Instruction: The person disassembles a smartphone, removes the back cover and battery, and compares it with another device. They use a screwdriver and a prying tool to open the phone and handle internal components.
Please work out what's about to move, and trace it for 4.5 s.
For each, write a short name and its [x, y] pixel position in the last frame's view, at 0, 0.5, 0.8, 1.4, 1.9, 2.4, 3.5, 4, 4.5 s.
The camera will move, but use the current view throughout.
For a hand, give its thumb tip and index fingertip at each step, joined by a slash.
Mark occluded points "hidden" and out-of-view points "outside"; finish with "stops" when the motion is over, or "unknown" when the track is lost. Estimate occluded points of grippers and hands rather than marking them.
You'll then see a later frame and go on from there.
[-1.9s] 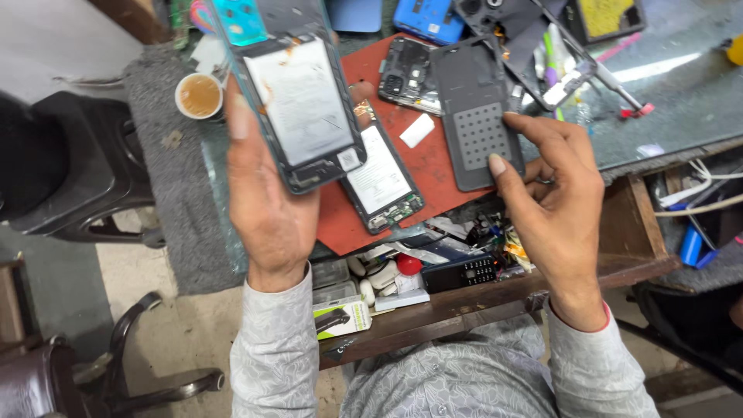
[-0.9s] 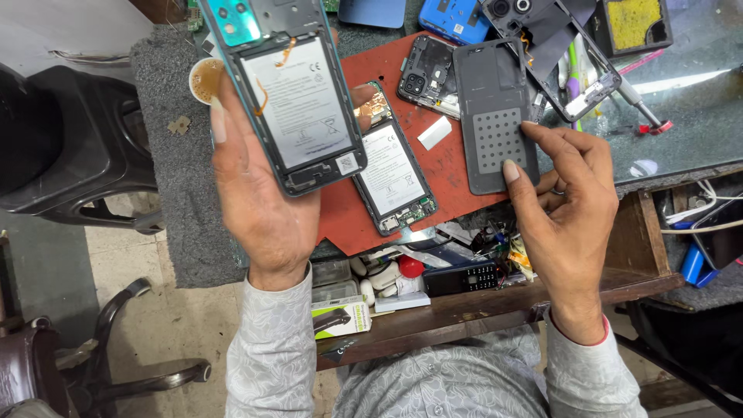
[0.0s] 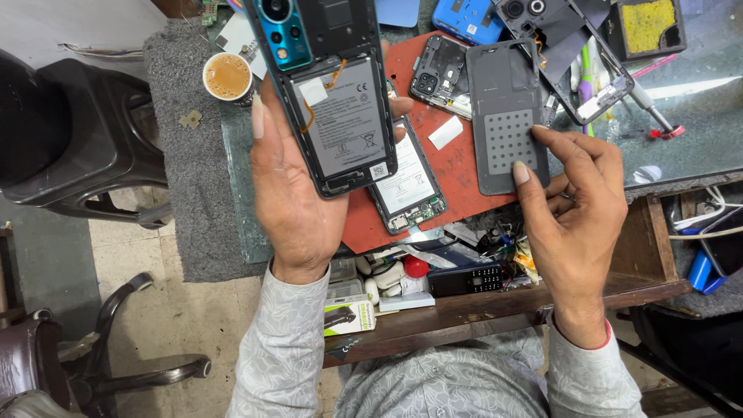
teal smartphone with its back off: [322, 77] [321, 78] [310, 82] [322, 73] [316, 67] [270, 73] [335, 121] [356, 145] [359, 149]
left hand: [253, 128]/[308, 61] [251, 129]/[299, 57] [243, 131]/[274, 49] [265, 111]/[308, 62] [257, 99]/[304, 64] [245, 124]/[261, 82] [328, 118]/[278, 61] [347, 121]/[308, 66] [353, 123]/[306, 70]
right hand: [520, 170]/[537, 131] [521, 169]/[538, 133] [518, 169]/[536, 132] [540, 177]/[545, 164] [496, 193]/[508, 179] [492, 192]/[502, 179] [494, 195]/[502, 187] [432, 148]/[426, 123] [434, 167]/[411, 143]

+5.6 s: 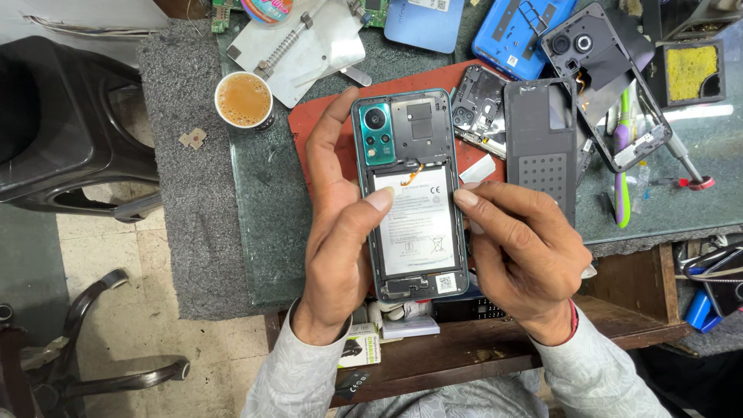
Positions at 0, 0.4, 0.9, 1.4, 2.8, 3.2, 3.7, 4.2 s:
teal smartphone with its back off: [411, 195] [416, 196] [417, 192] [402, 170] [399, 169] [412, 165] [382, 123] [330, 123]
black phone with cracked screen and exposed circuit board: [446, 283] [446, 283] [446, 283] [446, 283] [446, 283] [446, 283] [446, 283] [423, 265]
left hand: [381, 204]/[351, 98] [374, 201]/[358, 95] [375, 202]/[354, 88] [397, 230]/[330, 73] [402, 227]/[355, 93] [385, 199]/[333, 77] [377, 175]/[356, 122] [319, 170]/[298, 122]
right hand: [479, 211]/[469, 190] [478, 209]/[472, 183] [472, 202]/[471, 177] [471, 205]/[460, 176] [413, 283]/[461, 196] [460, 233]/[474, 211] [460, 247]/[491, 202] [404, 268]/[445, 209]

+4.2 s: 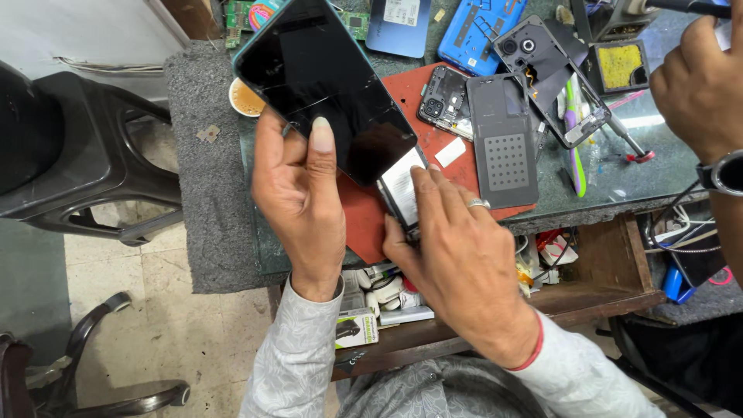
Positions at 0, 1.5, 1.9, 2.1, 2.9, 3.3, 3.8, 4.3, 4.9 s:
teal smartphone with its back off: [327, 91] [405, 123] stops
black phone with cracked screen and exposed circuit board: [402, 188] [491, 100] [490, 102] [491, 103] [490, 104] [488, 104] [491, 103] [491, 104] [499, 102]
left hand: [320, 125]/[303, 93] [390, 141]/[384, 103] [394, 147]/[387, 106] [395, 148]/[388, 109] [397, 146]/[389, 107] [396, 145]/[389, 107] [397, 144]/[392, 110] stops
right hand: [392, 219]/[421, 164] [523, 143]/[518, 123] [519, 145]/[513, 126] [521, 145]/[515, 126] [521, 146]/[514, 128] [522, 147]/[513, 127] [524, 146]/[515, 127] [523, 146]/[516, 121] [525, 146]/[523, 128]

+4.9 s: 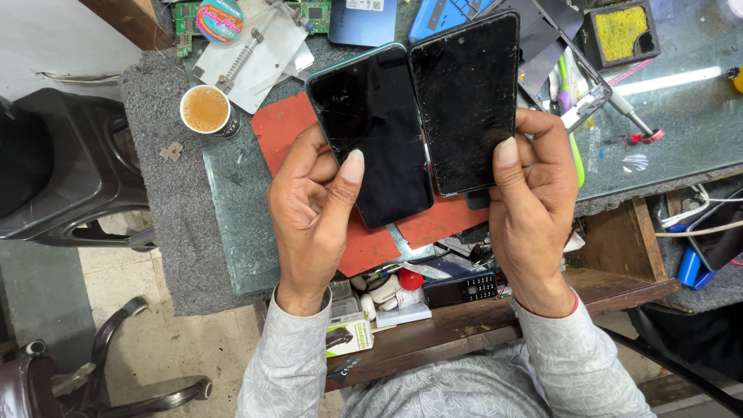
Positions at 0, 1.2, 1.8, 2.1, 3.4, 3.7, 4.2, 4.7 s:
teal smartphone with its back off: [374, 134] [309, 183] [313, 185] [351, 163] [339, 170] [323, 161] [309, 144] [345, 173]
black phone with cracked screen and exposed circuit board: [466, 104] [486, 102] [487, 100] [495, 90] [438, 117] [413, 155] [413, 189] [413, 189]
dark gray phone back cover: [478, 200] [478, 200] [478, 200] [478, 200] [478, 200] [478, 200] [478, 200] [491, 142]
left hand: [359, 159]/[353, 122] [238, 144]/[363, 107] [250, 154]/[350, 104] [336, 144]/[307, 98] [377, 174]/[258, 103] [326, 173]/[290, 134] [253, 159]/[275, 101] [273, 163]/[350, 109]
right hand: [507, 146]/[504, 125] [517, 142]/[512, 121] [520, 142]/[511, 121] [527, 140]/[517, 114] [500, 156]/[492, 122] [465, 188]/[451, 149] [513, 199]/[555, 163] [522, 208]/[541, 188]

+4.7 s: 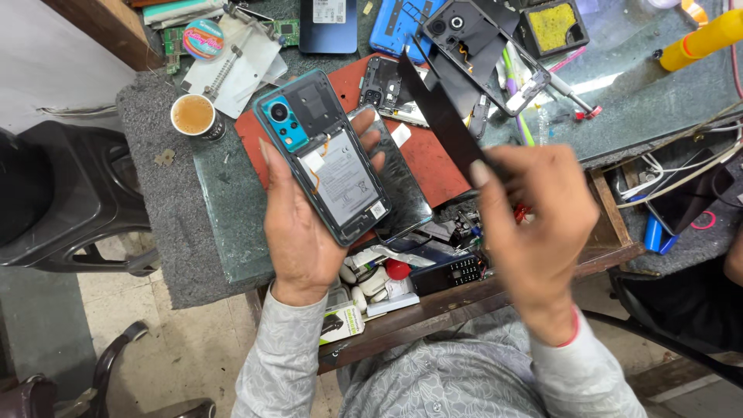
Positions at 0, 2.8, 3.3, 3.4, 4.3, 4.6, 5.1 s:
black phone with cracked screen and exposed circuit board: [401, 192] [401, 192] [378, 172] [378, 172] [328, 175] [309, 184] [316, 180]
left hand: [258, 149]/[322, 103] [302, 131]/[300, 98] [327, 144]/[308, 99] [325, 145]/[308, 100] [274, 155]/[306, 134] [248, 168]/[280, 138] [254, 161]/[297, 137]
right hand: [476, 172]/[487, 152] outside [376, 214]/[411, 148] [374, 214]/[409, 148] [346, 97]/[330, 80] [281, 83]/[297, 70] [319, 79]/[323, 65]

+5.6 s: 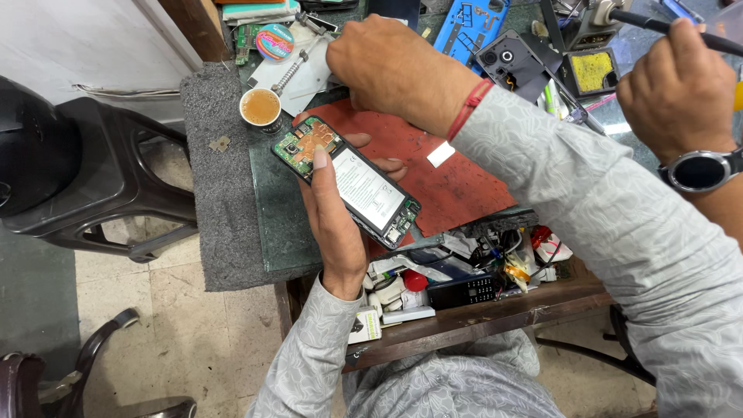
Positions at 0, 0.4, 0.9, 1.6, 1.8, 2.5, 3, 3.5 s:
black phone with cracked screen and exposed circuit board: [346, 182] [344, 183] [343, 177] [348, 165] [351, 163] [347, 171] stops
flat metal prying tool: hidden hidden hidden [468, 161] [490, 181] [435, 231] [426, 241] [411, 253]
left hand: [314, 156]/[349, 137] [313, 155]/[357, 139] [298, 152]/[362, 134] [272, 158]/[332, 105] [274, 155]/[341, 111] [266, 167]/[342, 109] [267, 175]/[342, 112] [262, 178]/[327, 116]
right hand: [363, 91]/[363, 72] [363, 75]/[370, 63] [428, 65]/[429, 41] [450, 178]/[453, 168] [473, 186]/[481, 177] [411, 233]/[427, 219] [401, 241]/[416, 227] [404, 245]/[402, 233]

